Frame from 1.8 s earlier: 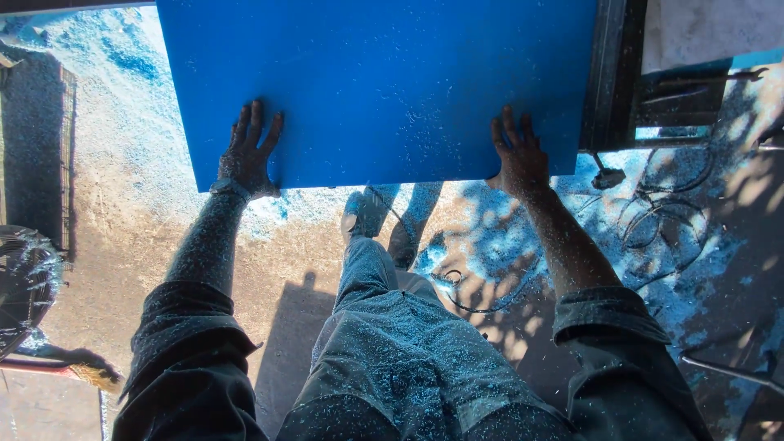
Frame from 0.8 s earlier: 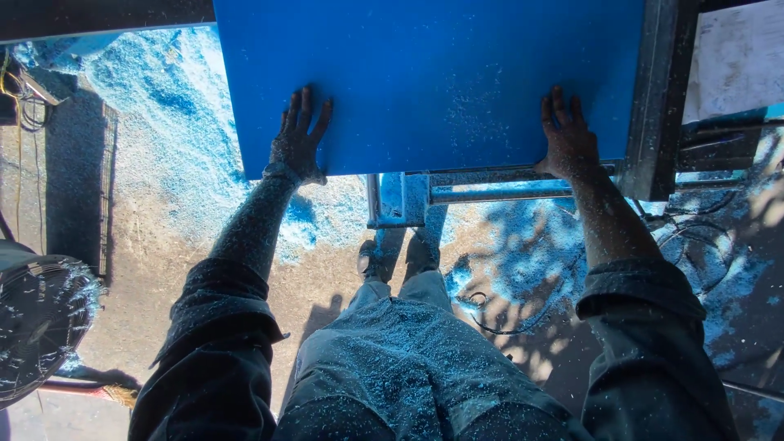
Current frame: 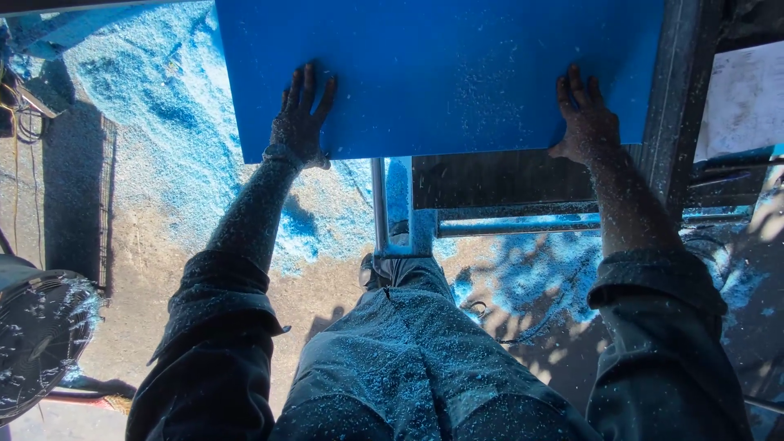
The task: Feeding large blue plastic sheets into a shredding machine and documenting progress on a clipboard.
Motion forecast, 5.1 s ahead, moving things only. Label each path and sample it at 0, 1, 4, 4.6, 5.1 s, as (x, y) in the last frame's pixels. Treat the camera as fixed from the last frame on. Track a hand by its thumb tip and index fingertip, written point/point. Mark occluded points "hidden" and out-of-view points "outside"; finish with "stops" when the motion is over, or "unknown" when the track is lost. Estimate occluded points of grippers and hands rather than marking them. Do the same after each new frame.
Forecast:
large blue plastic sheet: (435, 74) (428, 7) outside outside outside
left hand: (333, 167)/(331, 77) (324, 97)/outside outside outside outside
right hand: (548, 155)/(561, 76) (555, 82)/outside outside (456, 124)/(486, 94) (261, 6)/(276, 12)

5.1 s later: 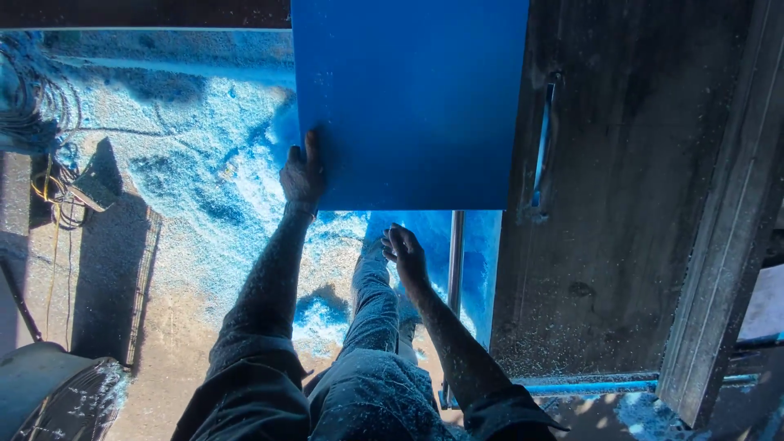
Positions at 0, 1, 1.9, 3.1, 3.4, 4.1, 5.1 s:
large blue plastic sheet: (408, 104) (410, 135) (406, 328) (413, 439) outside outside (572, 421)
left hand: (313, 155)/(309, 130) (250, 54)/(258, 41) (277, 318)/(285, 298) outside outside outside outside
right hand: (392, 236)/(394, 224) (414, 239)/(414, 237) outside/(491, 440) outside outside outside outside

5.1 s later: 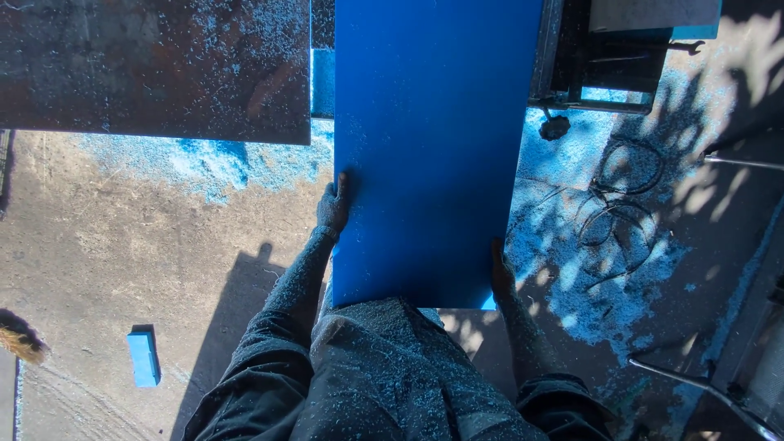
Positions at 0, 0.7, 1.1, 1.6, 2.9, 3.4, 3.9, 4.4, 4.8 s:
large blue plastic sheet: (429, 145) (427, 143) (423, 142) (427, 137) (429, 115) (434, 97) (431, 80) (432, 70) (429, 61)
left hand: (342, 176)/(338, 185) (355, 144)/(331, 132) (365, 77)/(322, 58) (460, 112)/(447, 33) (467, 85)/(457, 1) (468, 66)/outside (464, 50)/outside (410, 223)/(417, 157) (404, 217)/(422, 153)
right hand: (494, 248)/(496, 239) (469, 281)/(460, 288) (494, 306)/(480, 306) (439, 291)/(428, 286) (418, 298)/(417, 287) (426, 249)/(428, 211) (434, 234)/(443, 194) (435, 224)/(443, 181) (437, 211)/(443, 168)

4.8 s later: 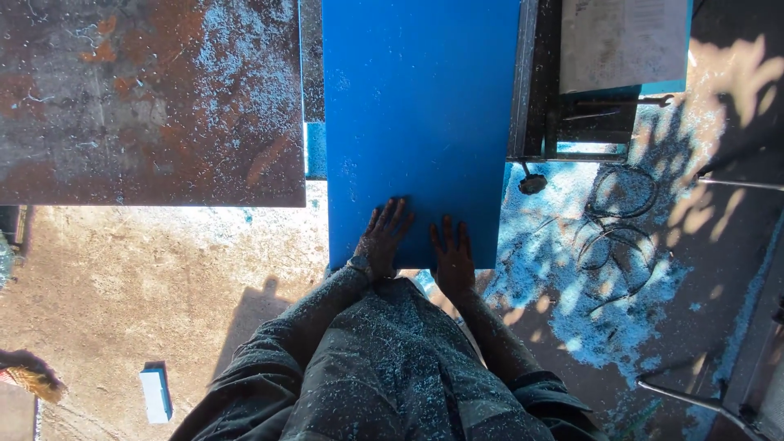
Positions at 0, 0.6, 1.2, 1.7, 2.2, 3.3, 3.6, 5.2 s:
large blue plastic sheet: (416, 129) (420, 123) (421, 104) (420, 91) (420, 64) (427, 0) outside outside
left hand: (398, 273)/(412, 214) (399, 250)/(417, 181) (397, 215)/(418, 140) (401, 180)/(420, 108) (410, 134)/(419, 105) (416, 123)/(416, 98) (415, 123)/(406, 70) (408, 111)/(401, 56)
right hand: (431, 262)/(434, 225) (432, 238)/(437, 193) (434, 203)/(439, 153) (438, 178)/(439, 121) (438, 155)/(439, 90) (449, 74)/outside (448, 48)/outside outside

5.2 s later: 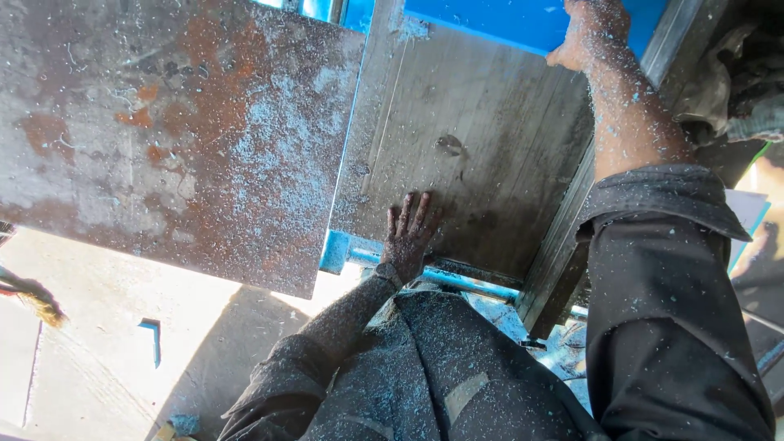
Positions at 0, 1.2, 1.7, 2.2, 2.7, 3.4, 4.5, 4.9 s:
large blue plastic sheet: (527, 17) outside hidden hidden hidden hidden hidden hidden
left hand: (433, 257)/(441, 210) (440, 252)/(444, 196) (441, 254)/(435, 217) (497, 296)/(508, 276) unknown
right hand: (549, 57)/outside outside (432, 229)/(447, 203) (563, 354)/(566, 350) (611, 280)/(608, 279) (577, 243)/(576, 240) (600, 297)/(597, 303) (587, 298)/(586, 299)

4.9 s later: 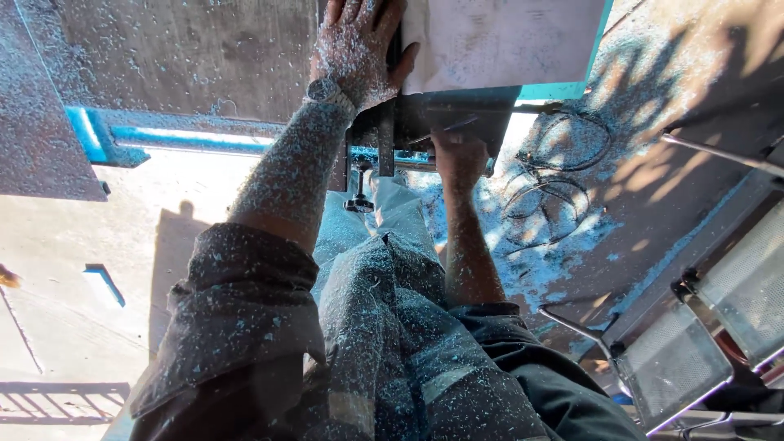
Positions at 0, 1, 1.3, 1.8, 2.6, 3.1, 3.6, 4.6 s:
blue and white pen: (457, 125) outside outside (478, 2) outside (508, 94) (454, 106) hidden
left hand: (408, 45)/outside (406, 42)/(389, 1) (406, 43)/(390, 3) (403, 44)/outside (406, 41)/outside (412, 41)/(392, 5) (409, 111)/(398, 74) outside/(328, 419)
right hand: (436, 129)/(441, 132) outside outside outside outside (460, 67)/(457, 66) (442, 117)/(436, 128) (348, 295)/(356, 280)

